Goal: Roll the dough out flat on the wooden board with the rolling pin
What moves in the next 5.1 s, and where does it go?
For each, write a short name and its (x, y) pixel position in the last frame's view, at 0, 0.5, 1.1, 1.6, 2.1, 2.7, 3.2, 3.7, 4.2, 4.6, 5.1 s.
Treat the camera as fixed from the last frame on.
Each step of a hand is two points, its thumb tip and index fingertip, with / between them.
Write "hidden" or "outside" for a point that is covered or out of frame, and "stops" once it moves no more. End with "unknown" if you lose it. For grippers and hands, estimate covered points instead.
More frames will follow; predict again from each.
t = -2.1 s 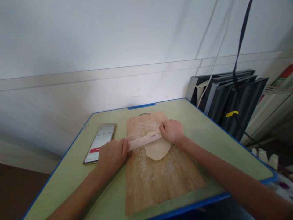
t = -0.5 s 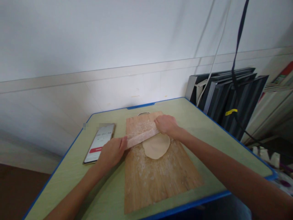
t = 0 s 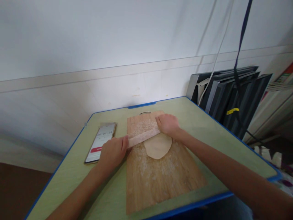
wooden rolling pin: (143, 136) (144, 136) (143, 135) (142, 134) (142, 134) (141, 134) (147, 136) (152, 136) (152, 131) stops
left hand: (126, 137)/(122, 149) (126, 138)/(122, 148) (125, 136)/(122, 147) (126, 137)/(123, 146) (125, 134)/(124, 146) (125, 134)/(123, 146) (129, 136)/(126, 148) (137, 135)/(132, 142) (138, 125)/(138, 120) (139, 123)/(140, 116) (140, 123)/(141, 121)
right hand: (157, 118)/(159, 122) (157, 117)/(159, 122) (155, 118)/(157, 120) (154, 118)/(155, 119) (154, 117)/(155, 118) (153, 116)/(155, 117) (160, 116)/(162, 120) (165, 124)/(167, 128) (163, 119)/(163, 116) stops

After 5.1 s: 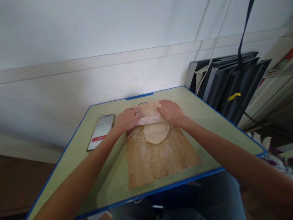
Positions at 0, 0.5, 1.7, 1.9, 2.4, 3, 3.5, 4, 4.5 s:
right hand: (159, 108)/(160, 105) (158, 106)/(161, 105) (157, 105)/(160, 104) (157, 106)/(160, 105) (158, 106)/(160, 105) (159, 107)/(160, 105) (159, 105)/(160, 104) (158, 112)/(158, 115) (159, 118)/(163, 121)

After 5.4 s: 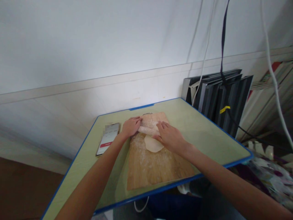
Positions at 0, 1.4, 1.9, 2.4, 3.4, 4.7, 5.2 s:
left hand: (139, 121)/(142, 120) (144, 116)/(144, 119) stops

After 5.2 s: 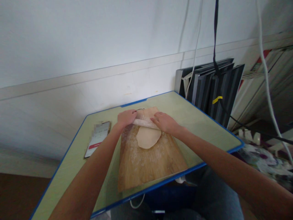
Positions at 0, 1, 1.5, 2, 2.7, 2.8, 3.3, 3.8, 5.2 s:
wooden rolling pin: (145, 123) (144, 125) (148, 130) (149, 129) (151, 134) (151, 136) (151, 133) (150, 134) (152, 135)
left hand: (136, 112)/(136, 114) (132, 118)/(134, 119) (135, 129)/(132, 136) (135, 131)/(133, 137) (141, 143)/(136, 144) (144, 146)/(137, 146) (142, 140)/(136, 143) (142, 139)/(136, 142) (140, 142)/(136, 143)
right hand: (151, 119)/(154, 120) (150, 123)/(156, 125) (157, 121)/(162, 125) (157, 118)/(155, 119) (158, 120)/(154, 116) (158, 119)/(155, 118) (155, 119)/(152, 119) unknown

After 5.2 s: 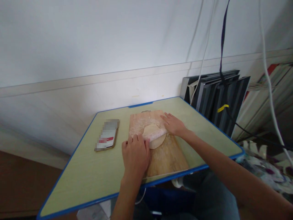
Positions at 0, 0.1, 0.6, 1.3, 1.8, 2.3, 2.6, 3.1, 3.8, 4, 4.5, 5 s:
left hand: (147, 139)/(142, 141) (146, 136)/(141, 140) (147, 141)/(142, 142) (147, 139)/(141, 142) (146, 138)/(141, 141) (144, 133)/(139, 139) (146, 141)/(142, 142) (146, 138)/(141, 140) (146, 138)/(141, 140) (144, 139)/(141, 142) (144, 144)/(142, 146) (147, 144)/(142, 147)
right hand: (164, 122)/(160, 116) (163, 121)/(159, 116) (165, 122)/(162, 117) (166, 123)/(162, 118) (165, 123)/(162, 120) (162, 121)/(158, 118) (165, 125)/(162, 123) (163, 123)/(161, 124) (163, 123)/(160, 120) (160, 120)/(158, 117) (155, 118)/(155, 116) (151, 118)/(153, 116)

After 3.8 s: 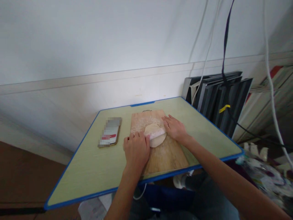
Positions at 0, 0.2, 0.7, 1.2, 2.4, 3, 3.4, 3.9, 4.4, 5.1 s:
left hand: (148, 136)/(143, 138) (147, 137)/(143, 140) (147, 141)/(144, 144) (149, 142)/(143, 145) (157, 146)/(149, 149) (150, 138)/(143, 145) (151, 143)/(146, 148) (148, 136)/(142, 141) (144, 135)/(141, 138) (147, 136)/(143, 143)
right hand: (165, 122)/(162, 119) (161, 120)/(160, 116) (157, 117)/(157, 115) (153, 117)/(155, 116) (162, 120)/(160, 118) (159, 121)/(158, 120) (162, 121)/(160, 119) (160, 119)/(158, 121) stops

